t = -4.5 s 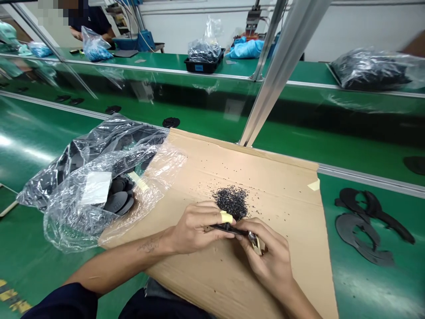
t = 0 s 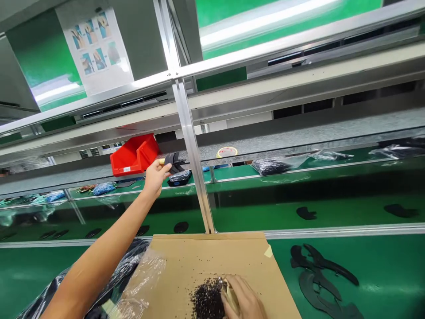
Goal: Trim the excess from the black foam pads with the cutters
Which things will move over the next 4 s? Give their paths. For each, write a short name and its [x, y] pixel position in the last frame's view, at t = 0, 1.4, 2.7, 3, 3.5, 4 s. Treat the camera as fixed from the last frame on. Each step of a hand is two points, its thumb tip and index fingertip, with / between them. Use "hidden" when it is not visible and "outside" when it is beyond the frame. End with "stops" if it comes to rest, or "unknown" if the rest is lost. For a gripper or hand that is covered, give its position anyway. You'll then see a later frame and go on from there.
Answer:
cutters with yellow taped handles: hidden [220, 315] outside outside outside outside
black segmented foam pad: [174, 162] outside outside outside outside outside
left hand: [175, 162]/[171, 163] outside outside outside outside outside

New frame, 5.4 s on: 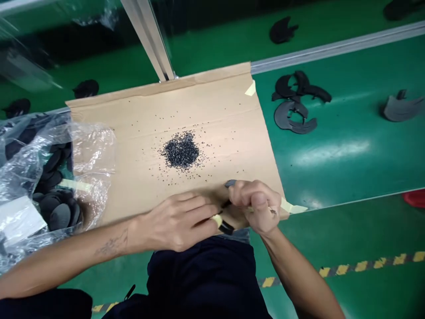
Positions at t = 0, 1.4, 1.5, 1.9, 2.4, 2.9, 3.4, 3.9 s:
cutters with yellow taped handles: [251, 209] [317, 246] [299, 235] [269, 215] [264, 212] [252, 205] [257, 204] [265, 209]
black segmented foam pad: [226, 208] [234, 186] [228, 183] [227, 193] [229, 195] [228, 197] [219, 185] [209, 187]
left hand: [212, 219]/[208, 223] [234, 192]/[229, 190] [235, 192]/[230, 190] [230, 190]/[222, 192] [230, 195]/[236, 181] [230, 195]/[239, 183] [218, 191]/[221, 198] [219, 198]/[222, 188]
right hand: [259, 190]/[246, 208] [379, 226]/[340, 245] [356, 214]/[320, 231] [312, 191]/[286, 206] [306, 196]/[280, 208] [274, 190]/[257, 205] [296, 175]/[277, 195] [252, 197]/[244, 188]

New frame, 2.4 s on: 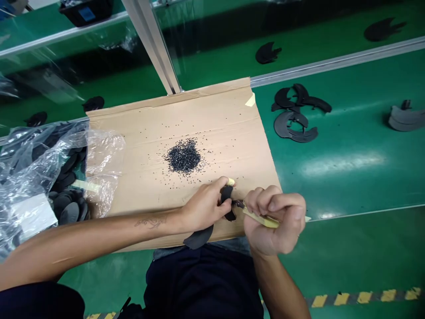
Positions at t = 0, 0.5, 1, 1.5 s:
cutters with yellow taped handles: [257, 215] [245, 208] [251, 208] [262, 215]
black segmented foam pad: [227, 200] [226, 202] [217, 189] [208, 192]
left hand: [229, 200]/[235, 187] [228, 201]/[237, 189] [216, 196]/[219, 203] [217, 203]/[220, 193]
right hand: [297, 201]/[273, 212] [266, 194]/[250, 208] [288, 181]/[271, 200] [248, 202]/[242, 194]

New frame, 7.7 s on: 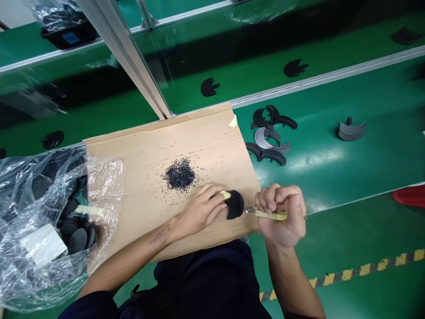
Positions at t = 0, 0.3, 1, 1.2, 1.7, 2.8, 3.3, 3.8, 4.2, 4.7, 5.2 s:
cutters with yellow taped handles: [267, 214] [257, 210] [254, 211] [243, 208] [239, 211] [235, 222] [278, 243] [250, 218] [251, 219] [238, 214] [233, 210]
dark segmented foam pad: [233, 204] [233, 209] [228, 206] [226, 207] [223, 210] [221, 205] [229, 204] [214, 214] [218, 215] stops
left hand: [222, 203]/[229, 200] [228, 204]/[236, 201] [220, 206]/[215, 212] [220, 206]/[214, 213] [219, 208]/[215, 215] [213, 189]/[206, 199] [227, 203]/[235, 196] [222, 196]/[227, 190] [221, 206]/[225, 196] [221, 208]/[224, 202] [218, 206]/[225, 198]
right hand: [295, 189]/[277, 202] [278, 187]/[264, 198] [275, 188]/[259, 200] [259, 187]/[246, 200] [241, 199]/[232, 210] [237, 211]/[234, 220] [298, 232]/[280, 242] [261, 199]/[250, 208] [268, 201]/[253, 210] [249, 199]/[237, 209] [244, 202]/[233, 212]

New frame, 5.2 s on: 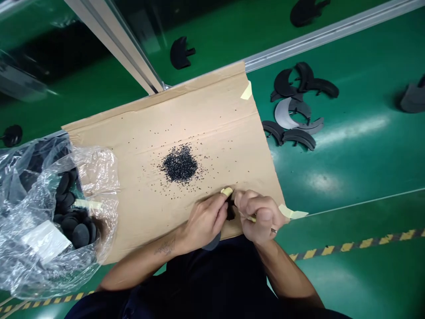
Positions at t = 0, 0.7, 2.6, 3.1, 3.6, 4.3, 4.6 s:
cutters with yellow taped handles: [247, 216] [291, 231] hidden hidden hidden [258, 284] [237, 282]
dark segmented foam pad: [228, 209] [219, 231] hidden hidden [350, 176] stops
segmented foam pad with black strap: hidden hidden hidden hidden hidden [227, 238] [225, 221]
left hand: [227, 203]/[236, 192] [219, 199]/[229, 197] unknown
right hand: [263, 209]/[247, 217] [317, 189]/[290, 193] unknown

